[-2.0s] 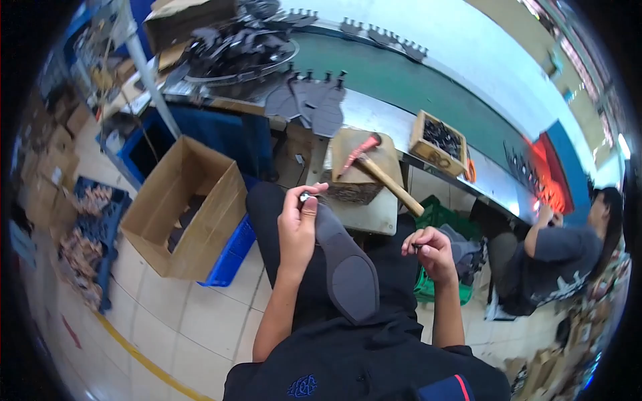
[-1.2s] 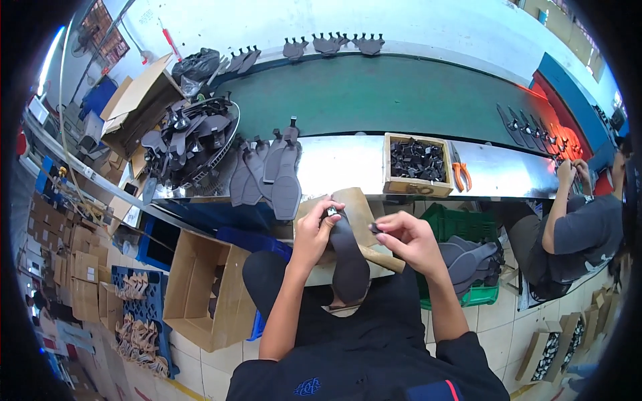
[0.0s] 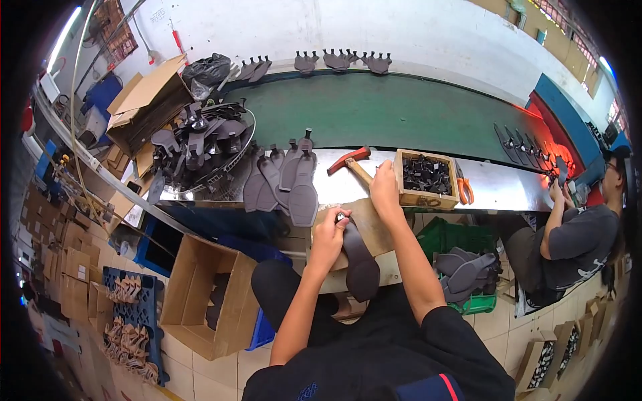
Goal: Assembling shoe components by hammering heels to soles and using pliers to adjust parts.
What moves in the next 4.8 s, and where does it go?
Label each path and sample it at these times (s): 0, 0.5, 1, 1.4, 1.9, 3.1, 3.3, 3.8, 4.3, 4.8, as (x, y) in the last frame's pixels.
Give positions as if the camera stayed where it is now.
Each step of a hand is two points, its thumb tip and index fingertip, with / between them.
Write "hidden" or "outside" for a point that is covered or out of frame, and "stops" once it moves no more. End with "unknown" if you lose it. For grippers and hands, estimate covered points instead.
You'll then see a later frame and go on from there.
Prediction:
red-headed hammer with wooden handle: (361, 172) (357, 173) (357, 173) (357, 173) (378, 199) (371, 215) (355, 233) (365, 239) stops
dark gray heeled shoe sole: (358, 259) (361, 266) (360, 267) (359, 267) (361, 268) (369, 299) (366, 328) (369, 400) (406, 399) (406, 350)
small black heel tip: hidden (340, 216) (339, 220) (342, 219) (345, 220) (356, 258) (365, 292) (393, 369) (418, 367) (434, 304)
left hand: (345, 218)/(345, 215) (347, 222)/(344, 211) (347, 226)/(343, 213) (348, 223)/(345, 214) (348, 228)/(346, 217) (356, 264)/(356, 257) (368, 303)/(372, 301) (387, 384)/(398, 380) (417, 379)/(428, 362) (415, 345)/(423, 333)
right hand: (378, 170)/(382, 168) (351, 221)/(349, 218) (354, 221)/(347, 217) (365, 187)/(371, 181) (386, 226)/(386, 217) (389, 241)/(387, 218) (374, 250)/(369, 230) (398, 387)/(381, 367) (430, 376)/(405, 366) (433, 308)/(434, 293)

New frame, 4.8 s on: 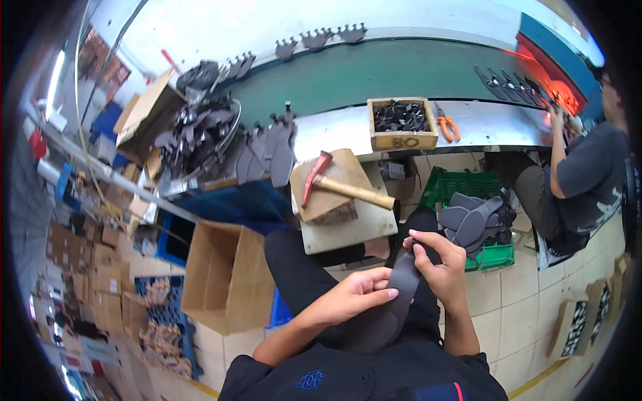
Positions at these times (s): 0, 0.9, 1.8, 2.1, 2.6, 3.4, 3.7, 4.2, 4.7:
dark gray heeled shoe sole: (391, 301) (308, 137) stops
dark gray heeled shoe sole: hidden hidden hidden hidden (495, 115) (495, 115) (500, 122) (502, 119) (430, 114)
left hand: (396, 291)/(408, 280) (330, 155)/(319, 143) (332, 160)/(321, 151) (331, 159)/(320, 152) (337, 155)/(325, 151) (329, 152)/(323, 142) (327, 156)/(322, 148) (326, 160)/(324, 150) (355, 169)/(338, 137)
right hand: (415, 249)/(413, 231) (415, 267)/(422, 252) (412, 264)/(417, 248) (413, 264)/(418, 248) (453, 272)/(458, 261) (474, 232)/(476, 224) (507, 147)/(514, 144) (506, 134)/(511, 136) (417, 137)/(419, 140)

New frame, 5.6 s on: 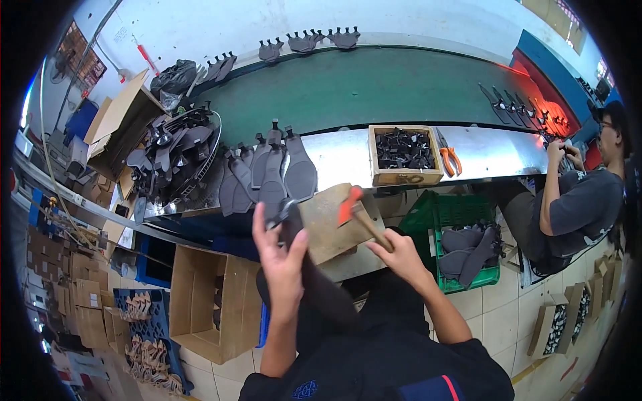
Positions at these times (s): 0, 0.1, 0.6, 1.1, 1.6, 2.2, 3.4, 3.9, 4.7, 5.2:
red-headed hammer with wooden handle: (365, 221) (398, 217) (381, 215) (386, 215) (382, 232) (424, 250) (472, 229) (446, 213) (354, 194) (352, 202)
dark gray heeled shoe sole: (313, 273) (327, 248) (337, 248) (337, 248) (337, 248) (337, 248) (337, 248) (337, 248) (360, 263) (360, 264)
small black heel tip: hidden hidden hidden hidden hidden hidden hidden (400, 233) (338, 214) (339, 213)
left hand: (304, 232)/(267, 204) (321, 216)/(286, 192) (274, 233)/(267, 226) (302, 234)/(313, 224) (306, 227)/(298, 214) (287, 173)/(272, 173) (392, 152)/(389, 127) (392, 244)/(379, 207) (341, 222)/(333, 213) (341, 222)/(337, 212)
right hand: (371, 245)/(383, 244) (386, 244)/(393, 257) (366, 233)/(364, 236) (367, 239)/(367, 241) (367, 252)/(367, 254) (402, 258)/(400, 248) (454, 232)/(448, 234) (407, 237)/(403, 224) (345, 214)/(342, 206) (354, 224)/(350, 203)

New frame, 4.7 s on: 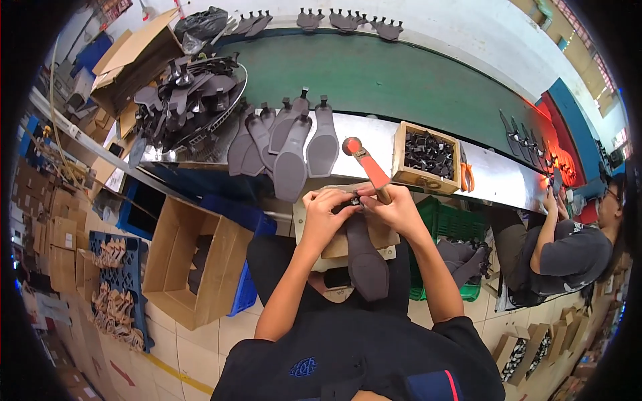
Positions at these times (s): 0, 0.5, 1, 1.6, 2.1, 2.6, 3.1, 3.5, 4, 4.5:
red-headed hammer with wooden handle: (377, 184) (378, 192) (386, 222) (382, 214) (404, 211) (373, 234) stops
dark gray heeled shoe sole: (363, 253) (364, 254) (362, 255) (364, 253) (372, 256) (370, 337) (376, 368) (392, 350) (385, 312) (400, 276)
small black heel tip: (355, 199) (356, 199) hidden hidden hidden (380, 293) (409, 332) (401, 306) hidden hidden
left hand: (356, 209)/(350, 198) (357, 208)/(354, 197) (354, 211)/(354, 197) (354, 222)/(331, 169) (358, 233)/(357, 220) (376, 309)/(381, 305) (391, 350)/(392, 348) (389, 331)/(386, 318) (381, 289)/(393, 275) (390, 281)/(395, 265)
right hand: (364, 202)/(361, 193) (374, 214)/(375, 192) (387, 251)/(389, 217) (394, 244)/(386, 217) (401, 237)/(400, 206) (390, 301)/(373, 282) (409, 342)/(402, 315) (404, 322)/(387, 295) (406, 274)/(397, 257) (432, 243)/(434, 226)

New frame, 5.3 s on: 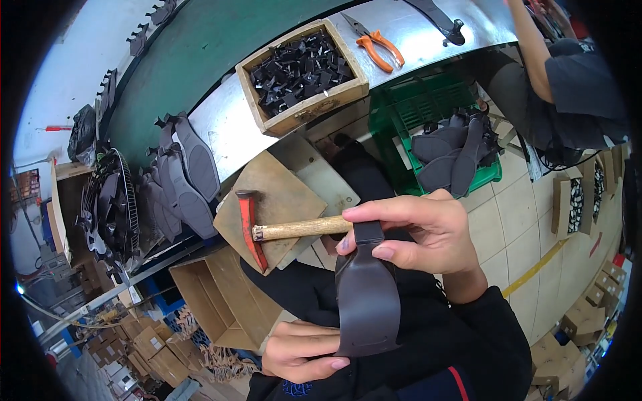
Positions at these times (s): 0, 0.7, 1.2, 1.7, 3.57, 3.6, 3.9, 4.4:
red-headed hammer with wooden handle: (286, 231) (286, 231) (286, 231) (286, 231) (286, 231) (286, 231) (286, 231) (311, 211)
dark gray heeled shoe sole: (367, 296) (361, 299) (221, 247) (175, 182) stops
dark gray heeled shoe sole: (435, 16) (435, 16) (435, 16) (435, 16) (256, 282) (264, 285) (250, 292) (308, 333)
small black heel tip: (368, 232) (357, 240) (220, 172) hidden hidden hidden hidden hidden
left hand: (344, 361)/(352, 337) (336, 361)/(344, 339) (208, 271)/(209, 251) (179, 199)/(160, 203) (211, 278)/(217, 242) (223, 281)/(230, 248) (226, 299)/(234, 275) (303, 345)/(305, 324)
right hand: (372, 252)/(346, 213) (378, 253)/(338, 215) outside (482, 42)/(489, 23) (239, 279)/(222, 284) (231, 284)/(218, 290) (176, 316)/(174, 316) (360, 221)/(354, 190)

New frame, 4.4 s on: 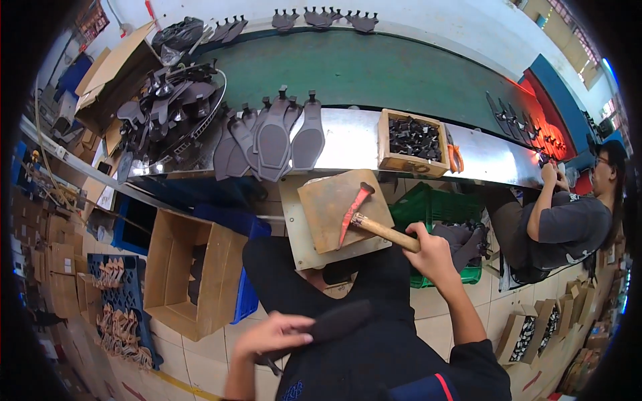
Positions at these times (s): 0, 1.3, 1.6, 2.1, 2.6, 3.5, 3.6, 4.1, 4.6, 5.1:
red-headed hammer with wooden handle: (374, 228) (486, 221) (467, 193) (362, 160) (351, 176) (385, 161) (390, 171) (409, 175) (421, 177) (382, 189)
dark gray heeled shoe sole: (321, 327) (364, 238) (364, 238) (356, 232) (360, 236) stops
small black heel tip: hidden (445, 162) (420, 201) (340, 177) (341, 180) stops
left hand: (308, 339)/(317, 319) (437, 166)/(446, 160) (409, 209)/(424, 202) (342, 184)/(332, 174) (342, 189)/(335, 178) (343, 190)/(339, 178) (342, 189)/(339, 177) (340, 190)/(339, 178) (344, 201)/(318, 161) (345, 205)/(323, 161)
right hand: (400, 252)/(410, 227) (464, 222)/(454, 217) (431, 207)/(423, 200) (353, 177)/(350, 165) (351, 181)/(348, 170) (386, 193)/(384, 162) (392, 199)/(390, 165) (406, 206)/(407, 170) (416, 211)/(419, 175) (389, 212)/(382, 194)

